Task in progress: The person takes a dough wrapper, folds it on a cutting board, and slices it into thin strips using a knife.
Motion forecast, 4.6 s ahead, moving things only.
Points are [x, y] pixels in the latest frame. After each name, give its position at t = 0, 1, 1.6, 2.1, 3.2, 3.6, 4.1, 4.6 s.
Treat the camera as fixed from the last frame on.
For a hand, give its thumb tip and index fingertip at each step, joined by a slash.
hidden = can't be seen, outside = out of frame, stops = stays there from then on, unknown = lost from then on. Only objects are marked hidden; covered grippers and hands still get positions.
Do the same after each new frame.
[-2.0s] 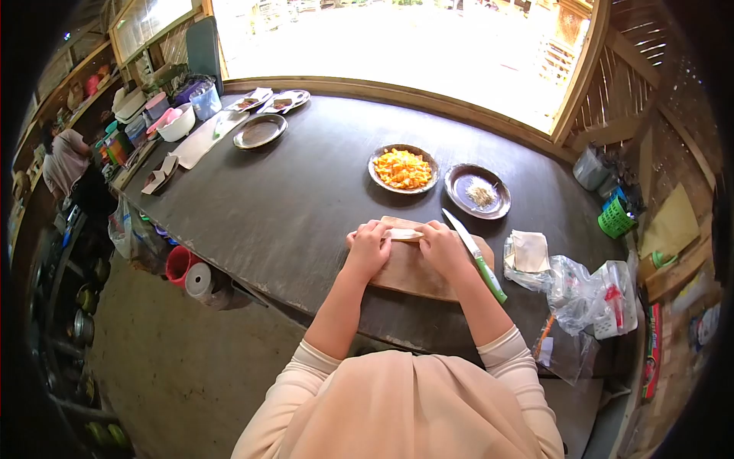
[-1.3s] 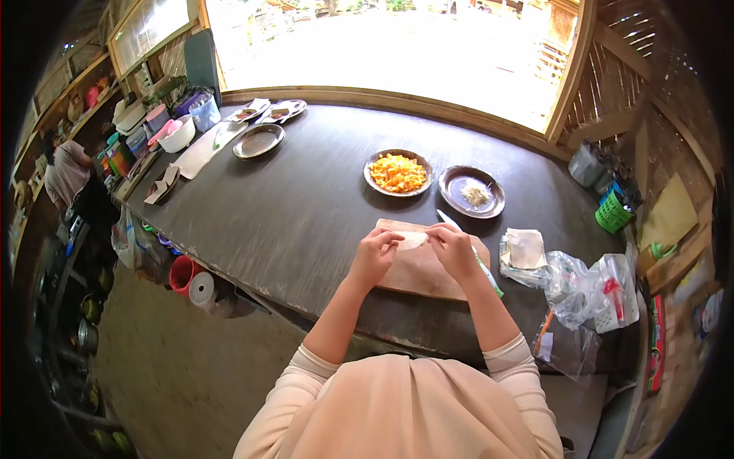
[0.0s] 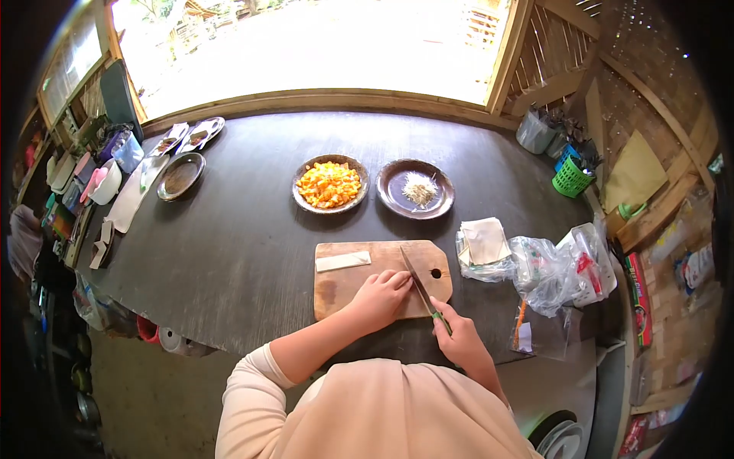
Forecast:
right hand: [439, 317]/[435, 297] [436, 324]/[434, 304] [425, 310]/[423, 292] [431, 319]/[428, 300] [429, 310]/[425, 291] [424, 305]/[422, 287] [425, 308]/[423, 290] [428, 313]/[425, 293]

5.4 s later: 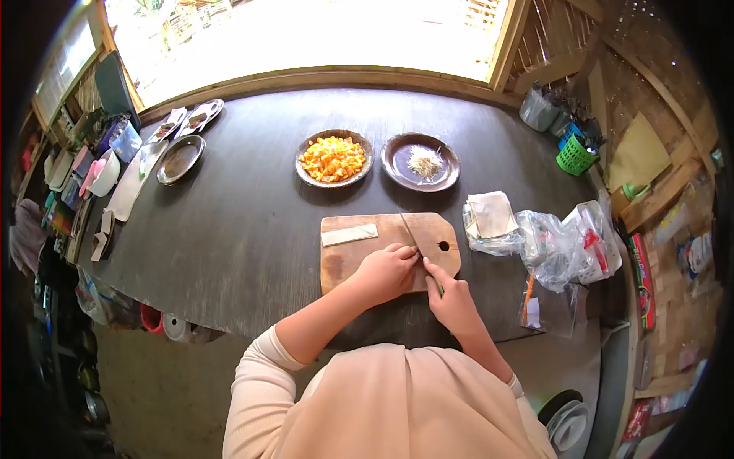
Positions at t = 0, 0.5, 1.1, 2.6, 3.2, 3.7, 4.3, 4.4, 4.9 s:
green-handled knife: [422, 256] [423, 258] [423, 260] [419, 252] [419, 254] [423, 262] [423, 268] stops
right hand: [432, 277]/[429, 259] [431, 278]/[430, 259] [431, 277]/[429, 258] [428, 274]/[425, 253] [428, 273]/[426, 252] [435, 285]/[431, 265] [434, 299]/[433, 269] [438, 302]/[437, 274] [440, 299]/[434, 279]

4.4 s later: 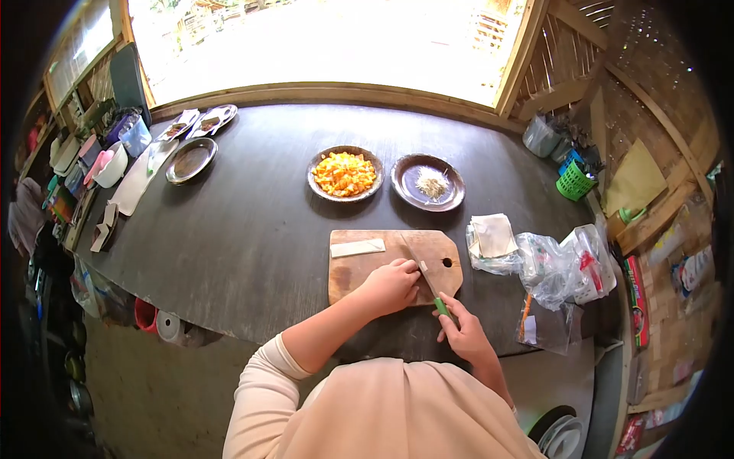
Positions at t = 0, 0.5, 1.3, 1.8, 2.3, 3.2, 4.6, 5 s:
right hand: [442, 315]/[441, 289] [444, 312]/[439, 293] [438, 305]/[436, 287] [437, 300]/[435, 283] [439, 298]/[436, 281] [436, 300]/[434, 284] stops

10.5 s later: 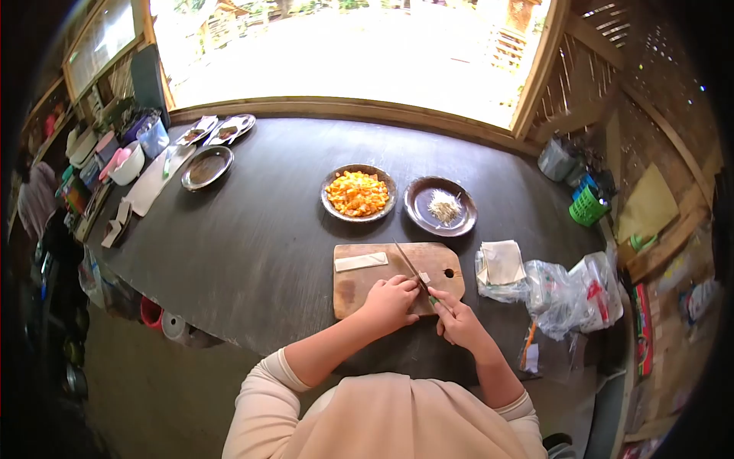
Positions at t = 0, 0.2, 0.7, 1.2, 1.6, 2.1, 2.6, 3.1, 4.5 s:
green-handled knife: [422, 283] [422, 269] [422, 237] [466, 227] [465, 177] [454, 179] [426, 203] [428, 265] [430, 271]
wooden cutting board: [397, 279] [395, 268] [394, 244] [395, 241] [395, 241] [393, 244] [387, 259] stops
plate of diced orange pieces: [358, 194] [358, 194] [358, 194] [358, 194] [360, 184] [364, 177] stops
dark plate of dough shreds: [439, 207] [439, 207] [439, 207] [439, 207] [440, 187] [431, 176] stops
folded dough wrapper strip: hidden hidden hidden [399, 247] [399, 247] [399, 247] [399, 247] [403, 261] [403, 263]
left hand: [414, 316]/[417, 287] [414, 302]/[414, 272] [415, 272]/[415, 245] [367, 193]/[363, 186] [328, 191]/[325, 190] [334, 196]/[328, 189] [369, 235]/[358, 212] [398, 275]/[407, 258] [401, 269]/[406, 256]
right hand: [437, 304]/[429, 287] [436, 287]/[427, 271] [438, 257]/[429, 241] [459, 237]/[469, 245] [461, 199]/[467, 203] [453, 200]/[457, 205] [437, 225]/[442, 225] [441, 290]/[438, 270] [443, 290]/[437, 270]

